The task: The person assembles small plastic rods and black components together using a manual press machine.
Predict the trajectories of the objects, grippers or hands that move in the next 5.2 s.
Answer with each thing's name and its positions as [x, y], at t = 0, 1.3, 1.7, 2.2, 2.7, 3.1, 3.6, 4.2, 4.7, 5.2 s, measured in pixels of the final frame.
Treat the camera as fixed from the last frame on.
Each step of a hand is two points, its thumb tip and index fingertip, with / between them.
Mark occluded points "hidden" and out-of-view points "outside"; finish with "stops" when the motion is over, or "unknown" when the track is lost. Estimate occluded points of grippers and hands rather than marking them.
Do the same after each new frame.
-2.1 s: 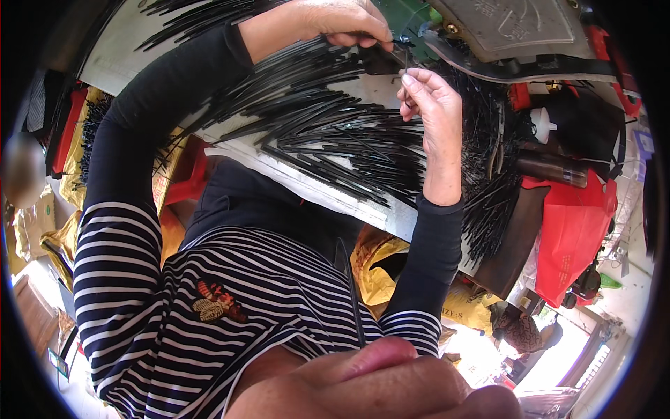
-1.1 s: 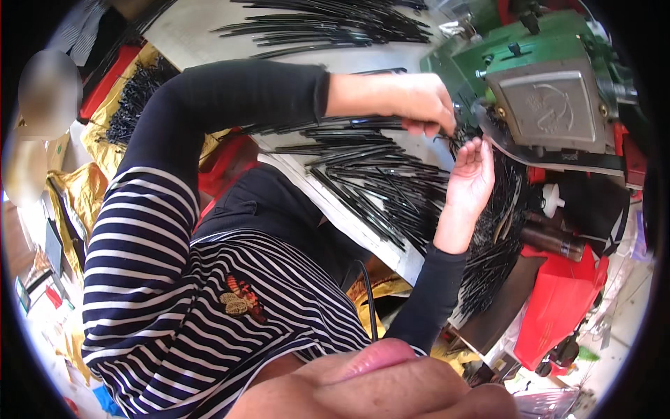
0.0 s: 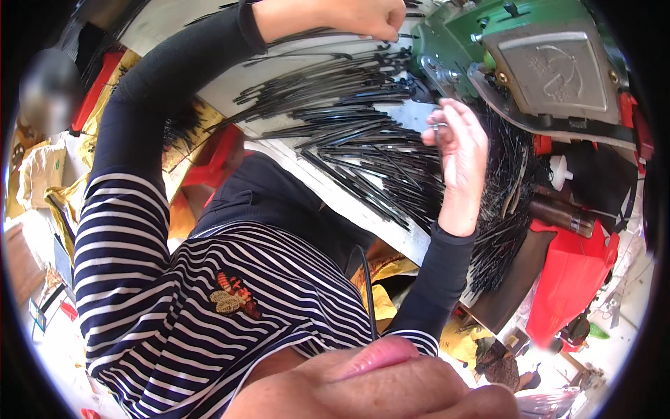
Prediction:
black hinged umbrella rib: [437, 138] [435, 149] [439, 153] [425, 99] [447, 90] [448, 78] [452, 81] [454, 77] [441, 99] [433, 135]
black channel rod: [398, 40] [438, 73] [434, 77] [396, 89] hidden hidden hidden hidden hidden hidden
left hand: [394, 28]/[386, 20] [436, 72]/[432, 62] [442, 73]/[434, 65] [436, 97]/[420, 94] [443, 72]/[419, 78] [444, 55]/[425, 63] [446, 56]/[428, 63] [446, 53]/[427, 59] [429, 97]/[403, 94] [388, 55]/[361, 60]
right hand: [451, 109]/[441, 101] [443, 104]/[440, 91] [445, 104]/[439, 91] [430, 110]/[422, 106] [479, 108]/[467, 99] [487, 108]/[480, 97] [488, 107]/[481, 96] [490, 108]/[484, 97] [434, 119]/[438, 110] [431, 120]/[426, 107]

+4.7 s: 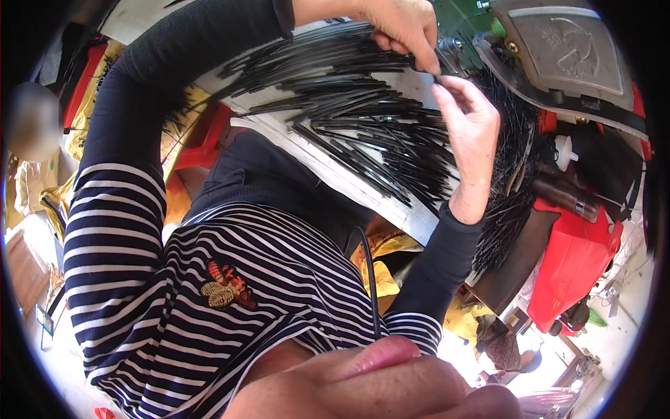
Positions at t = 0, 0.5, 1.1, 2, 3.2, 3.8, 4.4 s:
black hinged umbrella rib: [444, 69] [435, 106] [396, 93] [334, 36] [415, 116] [428, 110] [429, 108]
long thin black rod: hidden [274, 21] [274, 21] [213, 42] hidden hidden hidden
left hand: [430, 66]/[402, 62] [385, 22]/[356, 28] [394, 9]/[381, 18] [285, 34]/[261, 26] [440, 38]/[441, 42] [460, 37]/[457, 44] [459, 35]/[456, 40]
right hand: [436, 89]/[440, 81] [433, 90]/[427, 77] [387, 75]/[381, 63] [349, 47]/[351, 43] [425, 91]/[422, 78] [446, 80]/[439, 67] unknown

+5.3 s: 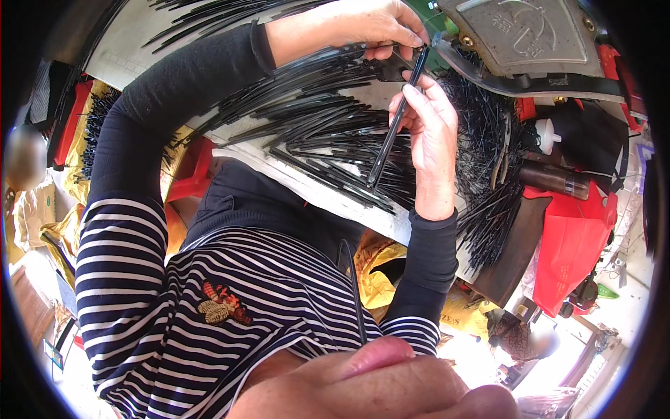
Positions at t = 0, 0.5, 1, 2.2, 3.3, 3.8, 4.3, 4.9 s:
black hinged umbrella rib: [398, 115] [399, 115] [397, 116] [403, 117] [390, 114] [390, 117] [387, 115] [417, 125]
left hand: [417, 39]/[420, 45] [418, 39]/[419, 44] [414, 39]/[415, 44] [419, 40]/[400, 54] [423, 50]/[399, 64] [418, 46]/[398, 62] [420, 43]/[398, 62] [422, 73]/[401, 74]

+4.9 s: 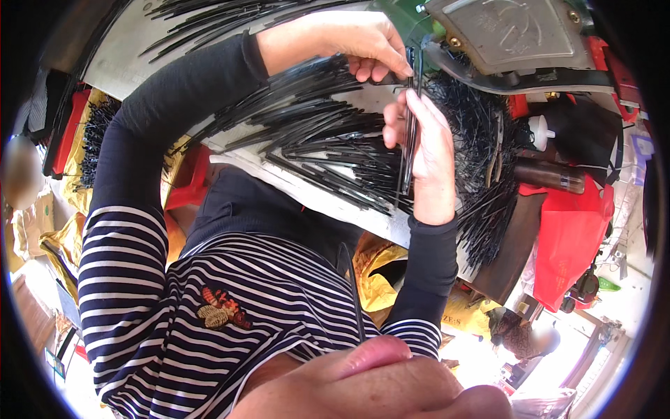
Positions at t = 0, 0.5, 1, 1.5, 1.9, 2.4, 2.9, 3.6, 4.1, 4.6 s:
black hinged umbrella rib: [410, 126] [515, 200] hidden hidden hidden hidden hidden hidden hidden hidden
black hinged umbrella rib: hidden hidden hidden [400, 126] [407, 116] [390, 99] [386, 95] [386, 64] [384, 54] [384, 49]
thin black hooked wire: hidden hidden hidden [429, 112] [431, 111] [428, 99] [417, 97] [406, 88] [413, 70] [412, 67]
left hand: [414, 75]/[394, 76] [386, 113]/[377, 98] [366, 111]/[361, 105] [395, 127]/[391, 116] [399, 117]/[396, 112] [413, 83]/[411, 82] [410, 73]/[411, 69] [403, 58]/[410, 53] [413, 51]/[400, 53] [407, 45]/[394, 49]
right hand: [414, 91]/[400, 96] [508, 196]/[508, 193] [461, 147]/[466, 136] [442, 125]/[445, 125] [442, 121]/[445, 118] [432, 108]/[433, 104] [417, 103]/[420, 98] [407, 99]/[401, 91] [415, 85]/[407, 77] [414, 84]/[407, 76]

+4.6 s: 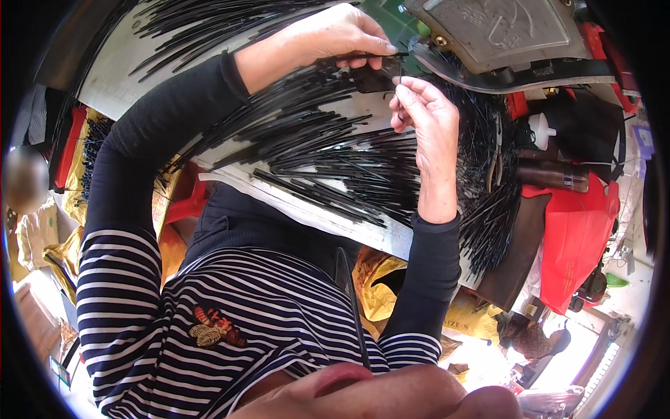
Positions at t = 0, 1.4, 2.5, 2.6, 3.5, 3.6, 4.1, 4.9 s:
black hinged umbrella rib: [371, 57] [377, 78] [388, 149] [384, 148] [391, 151] [387, 155] [374, 124] [342, 91]
thin black hooked wire: [400, 73] [429, 83] [393, 74] [391, 72] [403, 76] hidden hidden hidden
black channel rod: hidden hidden [330, 47] [336, 56] [347, 73] [342, 68] [318, 48] [317, 66]
left hand: [393, 50]/[382, 56] [410, 71]/[400, 83] [340, 37]/[341, 32] [344, 49]/[343, 43] [351, 61]/[353, 52] [343, 58]/[346, 49] [324, 36]/[326, 36] [337, 44]/[335, 51]
right hand: [403, 90]/[396, 83] [452, 93]/[441, 83] [389, 93]/[374, 88] [385, 92]/[371, 88] [390, 94]/[377, 88] [387, 92]/[374, 86] [375, 83]/[358, 80] [353, 94]/[332, 96]

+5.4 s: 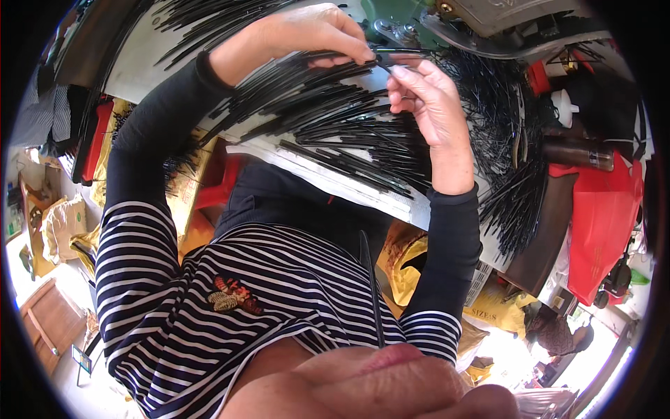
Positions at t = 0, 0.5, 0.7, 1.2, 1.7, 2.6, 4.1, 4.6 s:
black hinged umbrella rib: [385, 59] [397, 57] [406, 39] [411, 29] [414, 28] [403, 84] [415, 114] [412, 104]
long thin black rod: hidden hidden hidden hidden hidden hidden [385, 34] [402, 45]
left hand: [371, 57]/[356, 65] [383, 54]/[366, 65] [385, 19]/[368, 35] [385, 7]/[368, 17] [388, 7]/[369, 18] [308, 24]/[302, 20] [369, 32]/[373, 28] [388, 34]/[392, 32]
right hand: [397, 69]/[389, 64] [435, 60]/[416, 54] [449, 56]/[434, 49] [460, 50]/[449, 43] [460, 54]/[448, 47] [400, 86]/[396, 76] [408, 93]/[404, 86] [412, 91]/[408, 81]

